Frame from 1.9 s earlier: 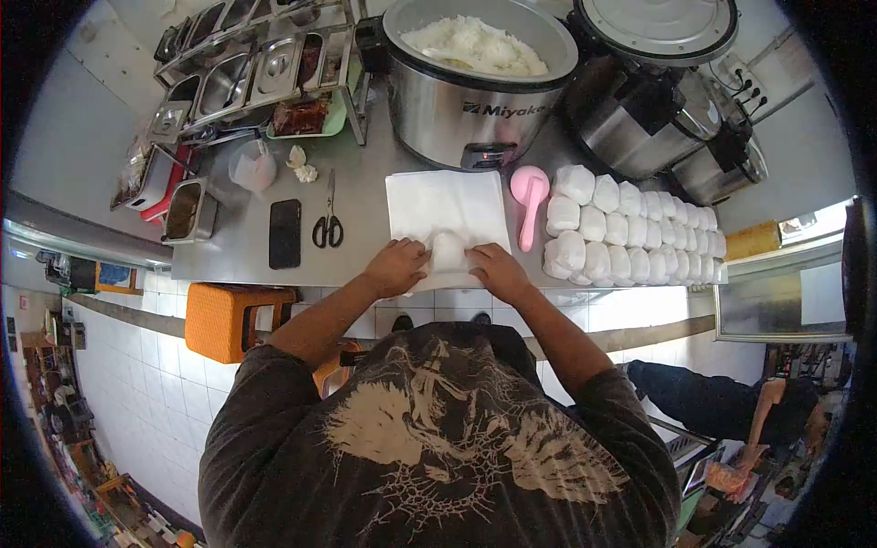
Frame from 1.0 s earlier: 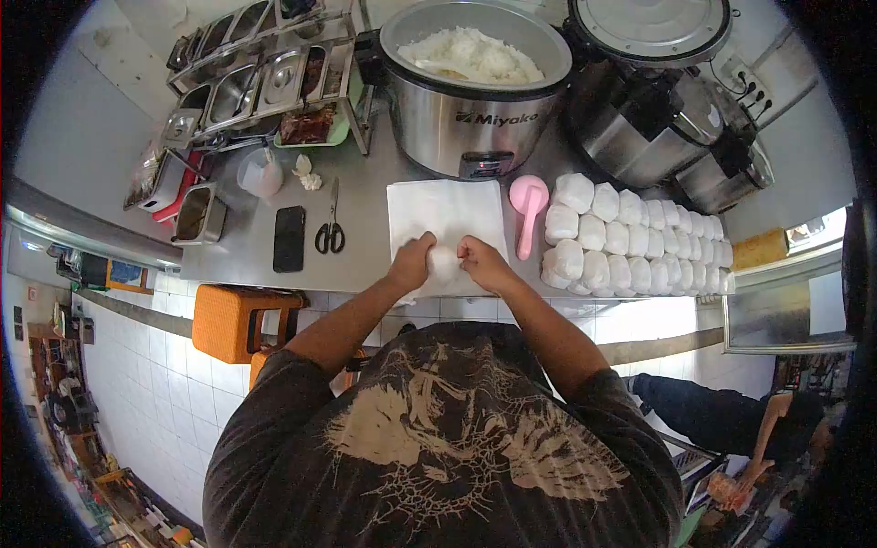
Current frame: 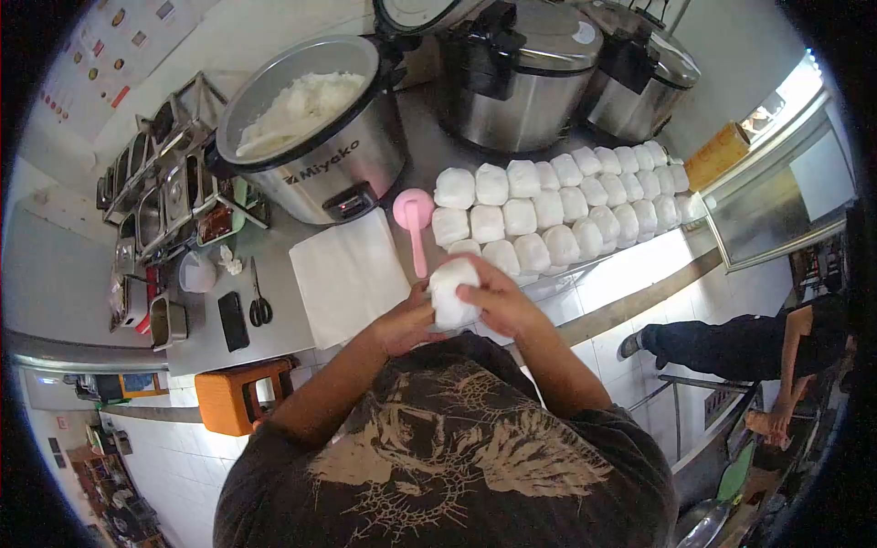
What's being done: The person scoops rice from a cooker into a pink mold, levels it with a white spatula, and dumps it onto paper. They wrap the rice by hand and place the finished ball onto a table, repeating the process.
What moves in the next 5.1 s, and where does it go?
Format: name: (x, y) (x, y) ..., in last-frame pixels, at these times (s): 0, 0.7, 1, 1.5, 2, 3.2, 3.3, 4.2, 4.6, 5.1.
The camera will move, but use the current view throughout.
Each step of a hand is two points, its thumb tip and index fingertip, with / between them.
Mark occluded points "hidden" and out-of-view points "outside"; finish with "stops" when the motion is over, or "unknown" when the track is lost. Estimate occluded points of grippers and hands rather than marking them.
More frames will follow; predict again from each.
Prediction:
pink rice mold scoop: (414, 219) (414, 219) (414, 219) (386, 209) (323, 54) (310, 88) (322, 102) (319, 94) (319, 103) (329, 96)
white rice spatula: (267, 141) (267, 141) (267, 141) (297, 123) (221, 102) (229, 138) (232, 142) (256, 118) (297, 95) (300, 92)
white paper rice wrap: (454, 292) (549, 170) (558, 167) stops
left hand: (436, 298)/(442, 283) (366, 326)/(372, 327) (322, 286)/(324, 286) (278, 132)/(273, 121) (198, 130)/(198, 135) (212, 168)/(225, 171) (215, 172)/(227, 170) (228, 163)/(231, 134) (263, 130)/(275, 105) (270, 124)/(288, 105)
right hand: (460, 284)/(452, 254) (544, 153)/(558, 148) (473, 177)/(473, 168) (394, 231)/(399, 219) (326, 50)/(336, 48) (300, 85)/(312, 73) (309, 104)/(322, 95) (295, 101)/(299, 109) (319, 113)/(312, 124) (330, 108)/(324, 117)

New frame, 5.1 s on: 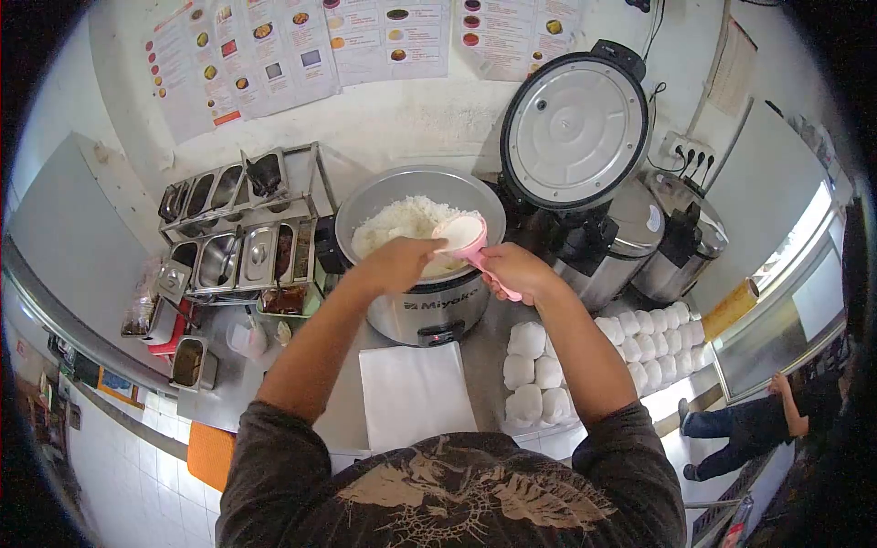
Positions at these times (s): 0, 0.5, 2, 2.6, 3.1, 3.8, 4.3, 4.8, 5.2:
pink rice mold scoop: (470, 244) (455, 245) (417, 404) (429, 391) (485, 354) stops
white rice spatula: (455, 236) (428, 223) (398, 263) stops
left hand: (429, 258)/(444, 245) (410, 235)/(417, 221) (391, 382)/(380, 379) (374, 427)/(376, 424) (384, 419)/(384, 408) (376, 424)/(380, 429) (365, 404)/(363, 400) (384, 378)/(382, 375) (383, 432)/(388, 426)
right hand: (482, 263)/(473, 268) (470, 265)/(465, 276) (444, 420)/(429, 403) (445, 418)/(440, 395) (429, 416)/(431, 379) (456, 410)/(461, 411) (435, 436)/(428, 422) (419, 419)/(413, 399) (435, 392)/(416, 382)

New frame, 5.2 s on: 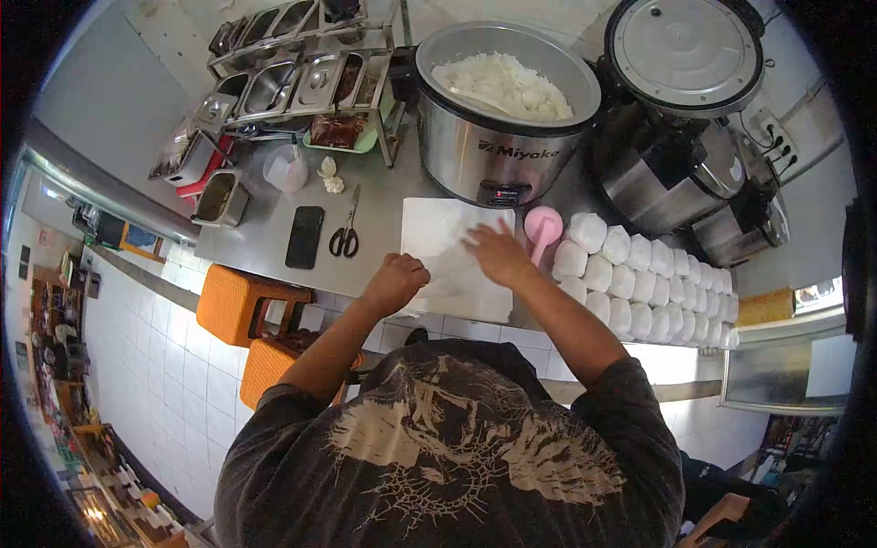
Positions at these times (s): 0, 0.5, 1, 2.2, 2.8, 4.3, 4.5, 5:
pink rice mold scoop: (543, 229) (543, 229) (543, 229) (543, 229) (543, 229) (548, 229) (544, 229) (530, 62)
white rice spatula: (480, 101) (480, 101) (480, 101) (480, 101) (480, 101) (480, 101) (501, 96) (438, 36)
white paper rice wrap: (452, 269) (454, 276) (455, 270) (454, 271) (485, 279) (679, 262) stops
left hand: (416, 287)/(422, 281) (439, 310)/(429, 270) (436, 278)/(436, 262) (435, 266)/(439, 254) (468, 269)/(471, 255) (481, 111)/(475, 114) (494, 89)/(492, 82) (405, 46)/(401, 52)
right hand: (482, 254)/(464, 239) (461, 304)/(478, 270) (473, 274)/(473, 267) (471, 270)/(473, 261) (504, 280)/(505, 266) (532, 255)/(535, 250) (526, 256)/(531, 253) (558, 61)/(557, 52)

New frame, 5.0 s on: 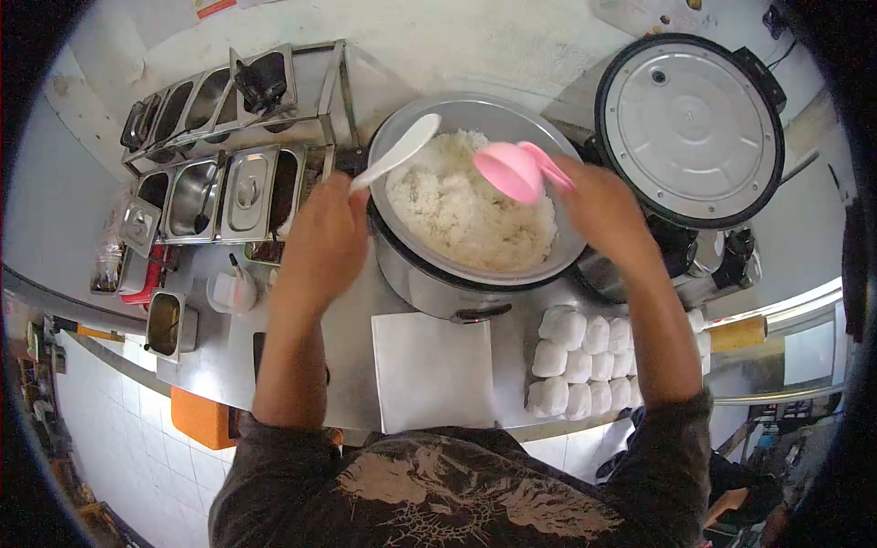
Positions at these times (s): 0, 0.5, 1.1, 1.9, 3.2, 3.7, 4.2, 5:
pink rice mold scoop: (515, 169) (460, 223) (528, 211) (566, 194) (544, 294) (437, 387) (512, 346) (516, 343)
white rice spatula: (399, 151) (417, 199) (518, 193) (568, 193) hidden (450, 219) stops
white paper rice wrap: (433, 370) (433, 370) (433, 370) (433, 370) (433, 370) (433, 370) (437, 381) (433, 399)
left hand: (357, 194)/(352, 196) (394, 249)/(388, 241) (489, 231)/(501, 209) (537, 223)/(552, 198) (479, 230)/(471, 208) (398, 423)/(404, 405) (397, 406)/(394, 398) (397, 433)/(400, 429)
right hand: (562, 189)/(558, 169) (489, 227)/(497, 231) (554, 259)/(545, 268) (586, 241)/(573, 246) (583, 354)/(561, 330) (476, 405)/(455, 390) (509, 381)/(524, 354) (484, 425)/(485, 420)

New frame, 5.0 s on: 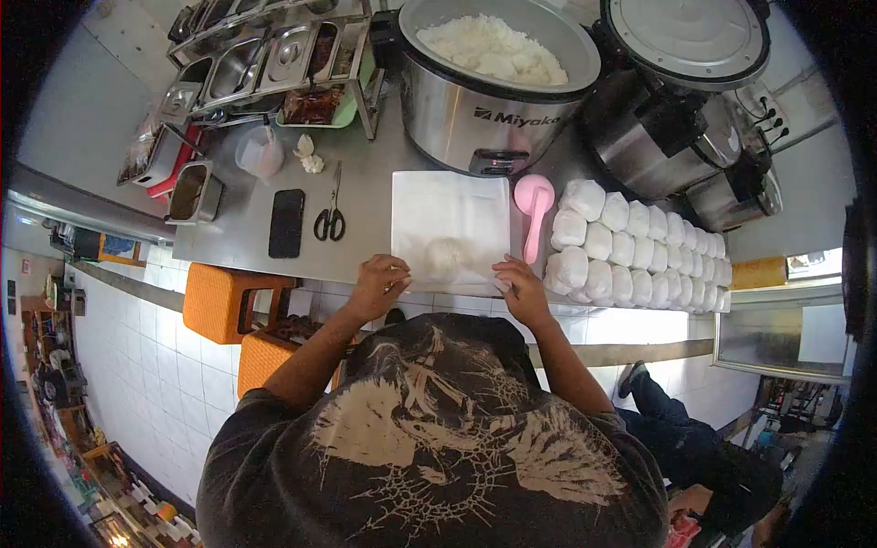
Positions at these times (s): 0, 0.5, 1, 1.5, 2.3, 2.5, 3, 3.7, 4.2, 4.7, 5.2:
white paper rice wrap: (447, 247) (448, 253) (450, 244) (451, 247) (450, 255) (450, 253) (449, 257) (451, 247) (454, 264) (545, 278) (694, 251)
left hand: (406, 278)/(409, 272) (405, 253)/(395, 255) (425, 202)/(423, 188) (416, 230)/(425, 221) (428, 286)/(429, 254) (429, 259)/(432, 243) (423, 269)/(428, 259) (433, 243)/(435, 233) (449, 265)/(450, 254) (520, 276)/(523, 262) (568, 289)/(553, 286)
right hand: (499, 279)/(500, 273) (499, 251)/(505, 247) (451, 287)/(449, 261) (492, 217)/(484, 205) (452, 292)/(466, 255) (468, 266)/(471, 257) (475, 268)/(473, 259) (471, 248)/(474, 240) (482, 264)/(485, 250) (551, 279)/(548, 259) (688, 250)/(705, 246)

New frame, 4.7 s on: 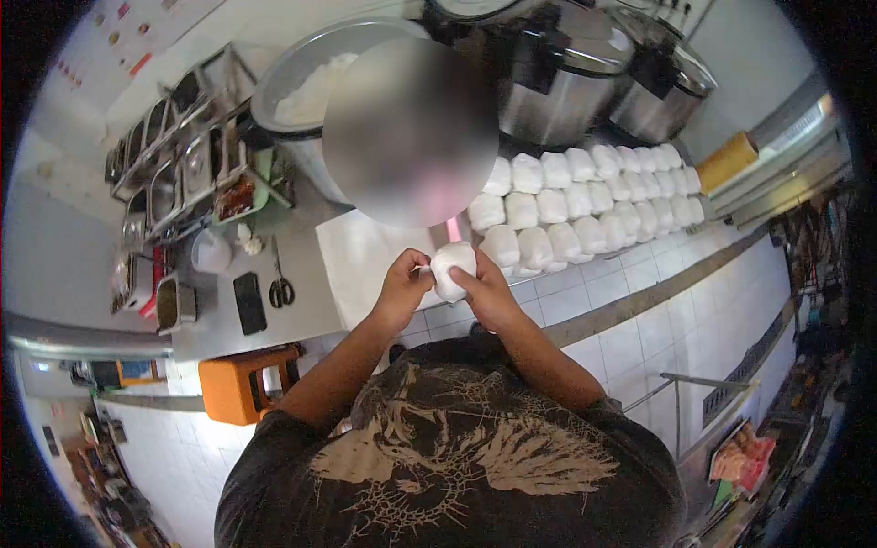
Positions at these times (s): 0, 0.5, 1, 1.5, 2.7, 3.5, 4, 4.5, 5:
pink rice mold scoop: (451, 216) (451, 216) (451, 216) (451, 216) (446, 191) (331, 64) (328, 105) (347, 65) (369, 51)
white rice spatula: hidden hidden hidden hidden (330, 117) (289, 119) (321, 117) (370, 75) (383, 66)
white paper rice wrap: (454, 270) (626, 171) (618, 156) (619, 160) (627, 152) hidden hidden hidden hidden
left hand: (432, 277)/(430, 263) (485, 271)/(478, 274) (410, 314)/(412, 316) (401, 323)/(405, 325) (334, 90)/(327, 92) (237, 136)/(236, 142) (267, 141)/(268, 146) (304, 104)/(317, 79) (315, 90)/(333, 68)
right hand: (453, 269)/(450, 251) (613, 174)/(633, 161) (606, 140)/(612, 127) (601, 143)/(602, 146) (439, 230)/(444, 219) (347, 56)/(344, 51) (337, 93)/(346, 95) (357, 80)/(355, 87) (381, 70)/(375, 75)

